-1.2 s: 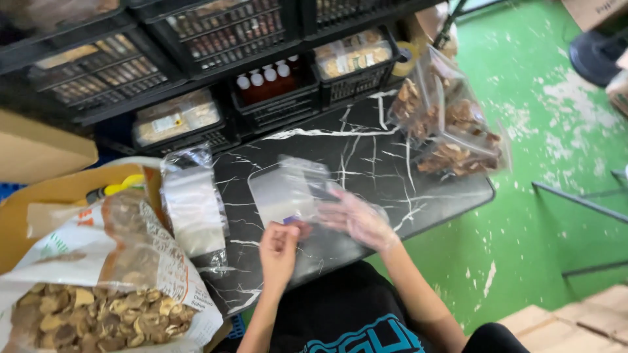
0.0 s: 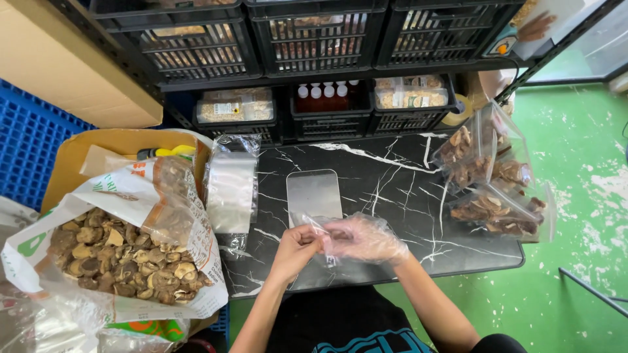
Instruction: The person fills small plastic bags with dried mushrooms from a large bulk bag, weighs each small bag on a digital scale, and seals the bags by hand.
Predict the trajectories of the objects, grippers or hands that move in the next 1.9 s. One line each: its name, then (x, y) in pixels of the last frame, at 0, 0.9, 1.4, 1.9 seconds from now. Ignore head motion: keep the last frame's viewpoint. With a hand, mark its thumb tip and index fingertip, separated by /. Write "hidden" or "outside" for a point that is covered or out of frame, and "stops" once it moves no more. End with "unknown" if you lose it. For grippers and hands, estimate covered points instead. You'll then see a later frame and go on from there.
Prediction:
small empty clear plastic bag: (329, 233) (306, 198) (293, 203) (289, 197)
left hand: (328, 239)/(326, 241) (324, 225)/(320, 231) (320, 218)/(315, 229) (316, 216)/(313, 222)
right hand: (321, 252)/(309, 235) (326, 224)/(320, 219) (326, 222)/(322, 222) (325, 209)/(322, 211)

